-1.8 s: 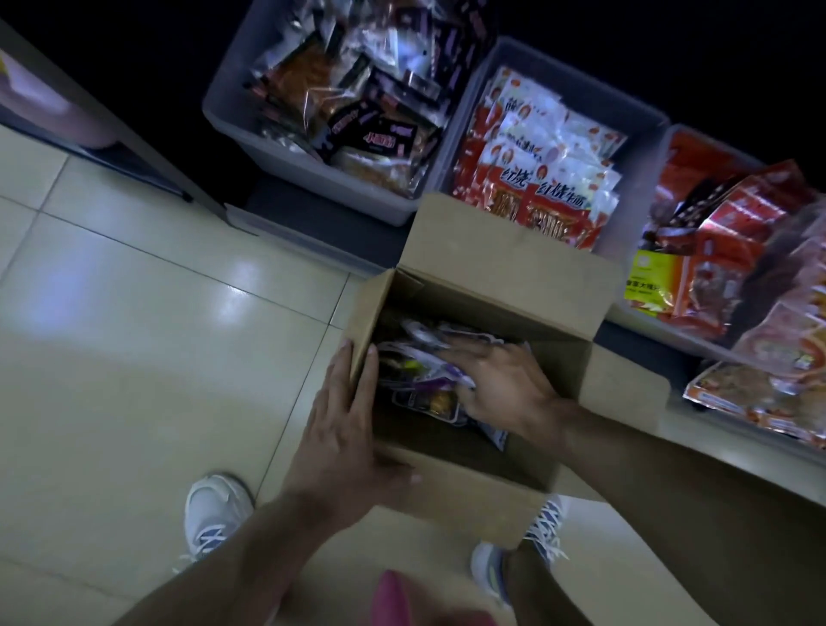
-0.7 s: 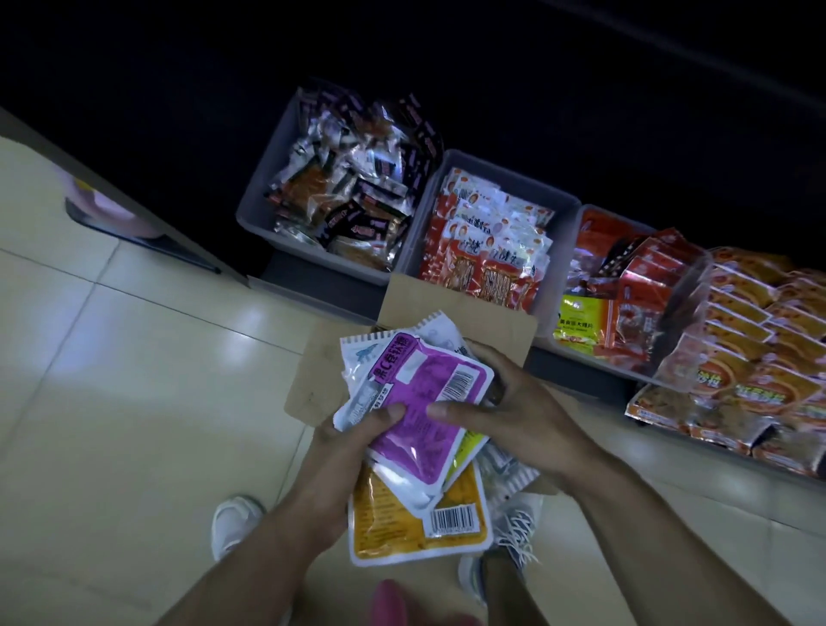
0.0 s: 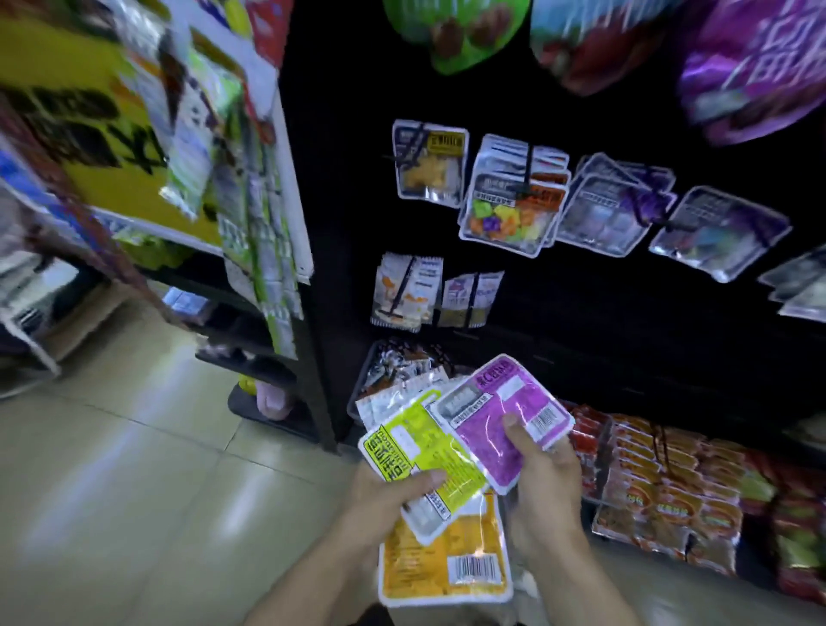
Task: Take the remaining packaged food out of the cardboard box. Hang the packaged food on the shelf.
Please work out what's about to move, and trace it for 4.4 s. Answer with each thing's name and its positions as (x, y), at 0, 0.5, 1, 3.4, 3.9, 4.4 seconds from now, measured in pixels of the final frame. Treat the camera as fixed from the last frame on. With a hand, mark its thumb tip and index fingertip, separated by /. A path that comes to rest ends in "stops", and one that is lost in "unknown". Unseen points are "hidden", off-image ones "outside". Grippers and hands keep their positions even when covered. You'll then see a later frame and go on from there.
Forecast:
purple-label marshmallow packet: (502, 421) (463, 471) (487, 444) (622, 285) (619, 265) (598, 227)
lime-green jelly bean packet: (423, 462) (397, 437) (395, 440) hidden hidden (511, 326)
yellow mango gummy packet: (444, 549) (467, 579) (474, 566) hidden hidden (543, 400)
white and purple bear gummy bag: (419, 390) (453, 379) (450, 370) hidden hidden (529, 272)
light blue shark gummy bag: (381, 407) (371, 404) (375, 401) hidden hidden (451, 293)
left hand: (441, 488)/(434, 455) (460, 492)/(448, 458) (448, 469)/(446, 447) unknown
right hand: (499, 422)/(508, 408) (495, 510)/(474, 490) (526, 449)/(518, 426) (660, 255)/(651, 262) (657, 240)/(646, 243) (624, 263)/(630, 268)

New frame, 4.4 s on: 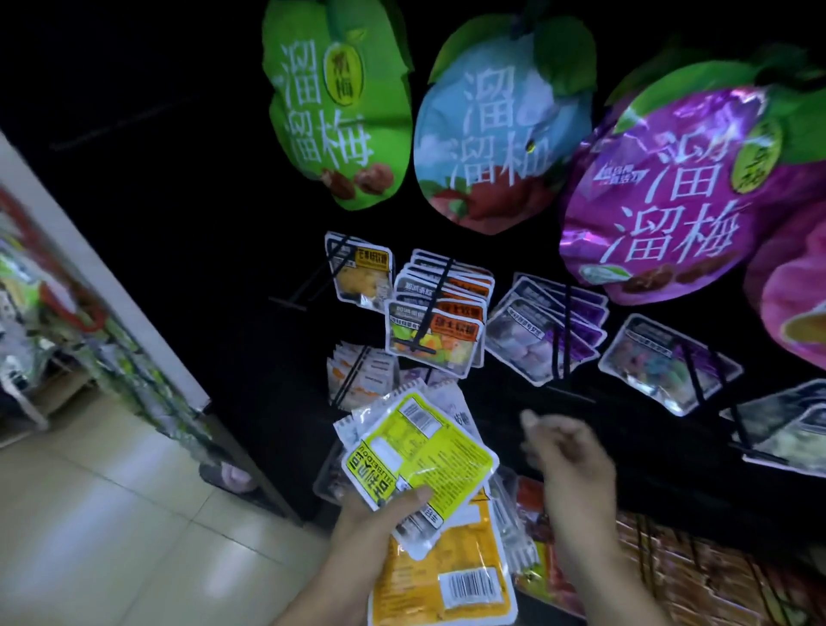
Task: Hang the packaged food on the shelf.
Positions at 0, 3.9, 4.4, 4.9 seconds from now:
lime-green jelly bean packet: (419, 467) hidden hidden outside
yellow mango gummy packet: (441, 568) hidden hidden outside
white and purple bear gummy bag: (445, 403) hidden hidden outside
light blue shark gummy bag: (357, 426) hidden hidden outside

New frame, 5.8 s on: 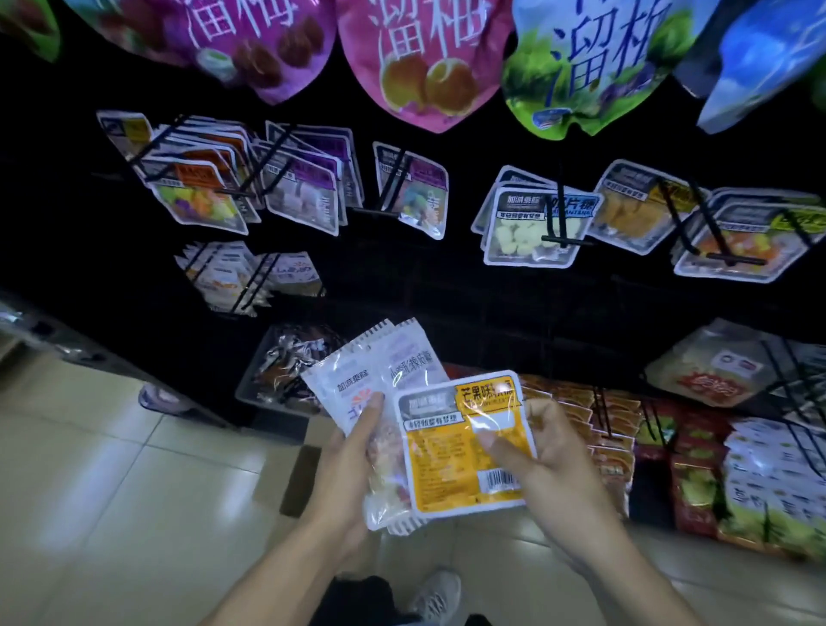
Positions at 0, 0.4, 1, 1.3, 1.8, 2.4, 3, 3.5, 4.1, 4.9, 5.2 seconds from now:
yellow mango gummy packet: (465, 443) (378, 394) (420, 341) (615, 325) (667, 297) (671, 286) (656, 213) (656, 213) hidden hidden hidden
white and purple bear gummy bag: (381, 407) (326, 363) (311, 361) (400, 359) (498, 369) (478, 385) (467, 380) (463, 349) (301, 375) (310, 380) (250, 379)
orange-label colorful square candy packet: hidden hidden hidden hidden hidden hidden hidden (421, 409) (340, 454) (207, 473) (102, 436)
light blue shark gummy bag: hidden hidden hidden hidden (419, 312) hidden hidden (377, 357) (257, 397) (162, 453) (67, 407)
left hand: (385, 400)/(401, 402) (350, 376)/(358, 381) (291, 322)/(308, 341) (383, 319)/(388, 329) (477, 327)/(475, 339) (463, 353)/(469, 363) (441, 353)/(446, 354) (433, 336)/(408, 341) (321, 406)/(324, 395) (170, 441)/(179, 443) (74, 399)/(88, 405)
right hand: (480, 433)/(501, 422) (327, 439)/(342, 397) (425, 355)/(431, 330) (617, 321)/(622, 313) (709, 276)/(710, 298) (698, 272)/(688, 268) (640, 276)/(642, 284) (472, 377)/(491, 364) (341, 422)/(320, 393) (307, 348)/(310, 352) (251, 354)/(271, 361)

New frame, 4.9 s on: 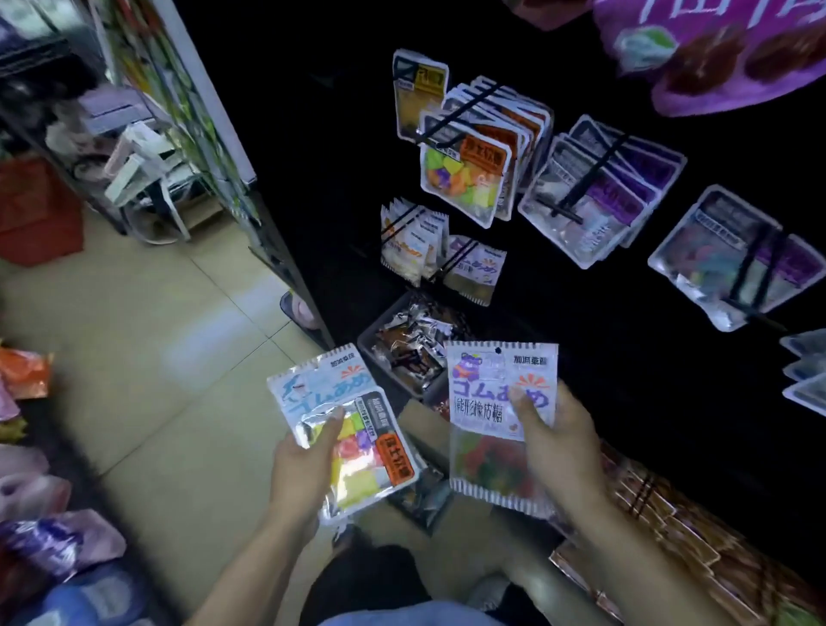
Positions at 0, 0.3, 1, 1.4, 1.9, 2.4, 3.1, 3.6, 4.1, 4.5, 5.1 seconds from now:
white and purple bear gummy bag: (502, 426) (406, 360) (408, 305) (404, 298) (406, 296) (440, 266) (423, 228) stops
orange-label colorful square candy packet: (359, 454) (289, 370) (314, 355) (324, 360) (328, 361) (331, 359) (347, 348) (369, 351) (399, 305) (398, 271) (360, 344)
light blue shark gummy bag: (329, 413) (267, 324) (302, 316) (316, 318) (315, 316) (322, 313) (333, 292) (370, 278) (340, 321) (322, 312) (317, 309)
left hand: (341, 408)/(343, 408) (276, 321)/(281, 328) (305, 308)/(314, 317) (318, 318)/(324, 320) (320, 318)/(325, 321) (324, 315)/(331, 320) (343, 300)/(344, 299) (367, 270)/(380, 286) (355, 315)/(350, 291) (330, 298)/(335, 286) (331, 318)/(332, 297)
right hand: (510, 388)/(506, 389) (423, 341)/(433, 354) (439, 297)/(433, 301) (439, 295)/(429, 295) (437, 292)/(428, 293) (474, 272)/(465, 268) (343, 331)/(381, 322) (389, 335)/(403, 318) (393, 282)/(418, 293) (407, 262)/(420, 250) (357, 298)/(372, 292)

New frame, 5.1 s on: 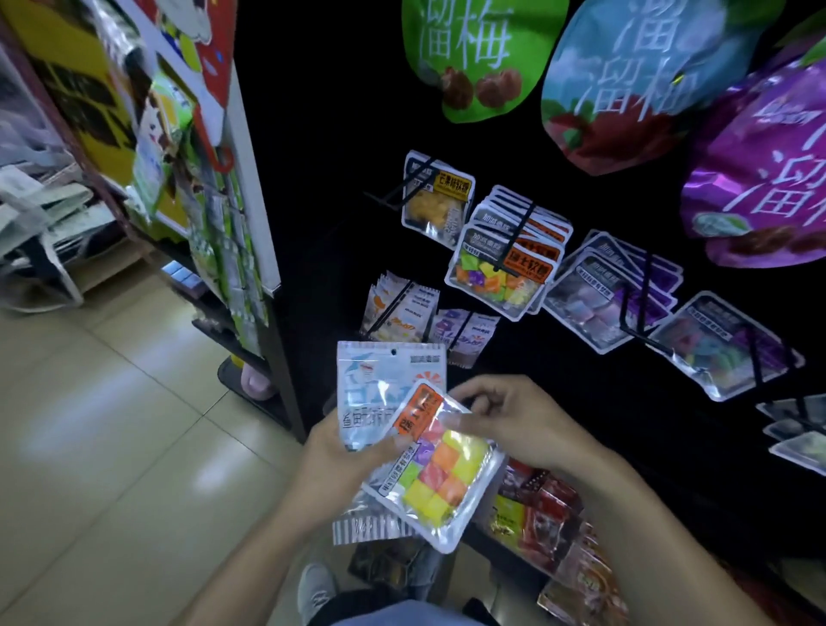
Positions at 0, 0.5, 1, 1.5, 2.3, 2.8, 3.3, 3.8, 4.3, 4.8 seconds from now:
orange-label colorful square candy packet: (435, 465) (477, 314) (484, 298) (497, 280) (498, 271) stops
light blue shark gummy bag: (383, 432) (387, 433) (377, 436) (384, 446) (444, 446) (444, 500) (478, 494) (497, 448) (493, 444) (509, 384)
left hand: (408, 444)/(393, 415) (394, 421)/(379, 399) (382, 431)/(370, 419) (388, 440)/(375, 425) (439, 446)/(436, 431) (444, 493)/(434, 476) (473, 476)/(457, 479) (484, 433)/(462, 431) (484, 428)/(461, 433) (492, 385)/(481, 384)
right hand: (442, 423)/(446, 410) (511, 317)/(527, 330) (524, 302)/(532, 313) (536, 284)/(539, 290) (469, 403)/(466, 401) (475, 452)/(487, 472) (511, 450)/(516, 451) (526, 413)/(528, 423) (520, 410)/(523, 420) (541, 366)/(538, 371)

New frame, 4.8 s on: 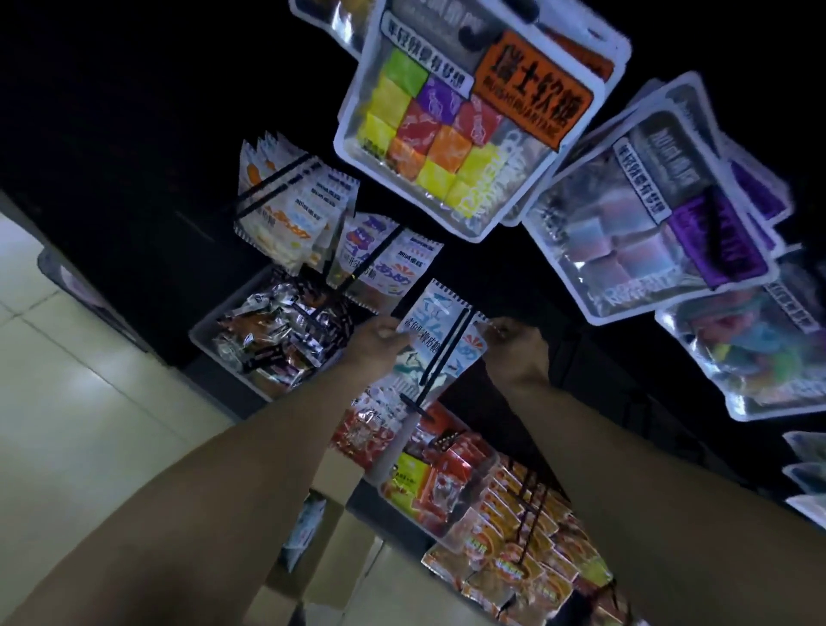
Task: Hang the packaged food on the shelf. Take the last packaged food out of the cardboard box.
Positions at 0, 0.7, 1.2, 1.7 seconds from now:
light blue shark gummy bag: (436, 342) (453, 321) (453, 321) hidden
bunch of assorted candy packets: (302, 532) (302, 532) (302, 532) (275, 509)
left hand: (413, 339)/(400, 334) (228, 563)/(222, 549) outside/(179, 585) (240, 574)/(225, 495)
right hand: (484, 323)/(478, 329) (500, 405)/(513, 379) outside/(251, 598) (263, 532)/(264, 495)

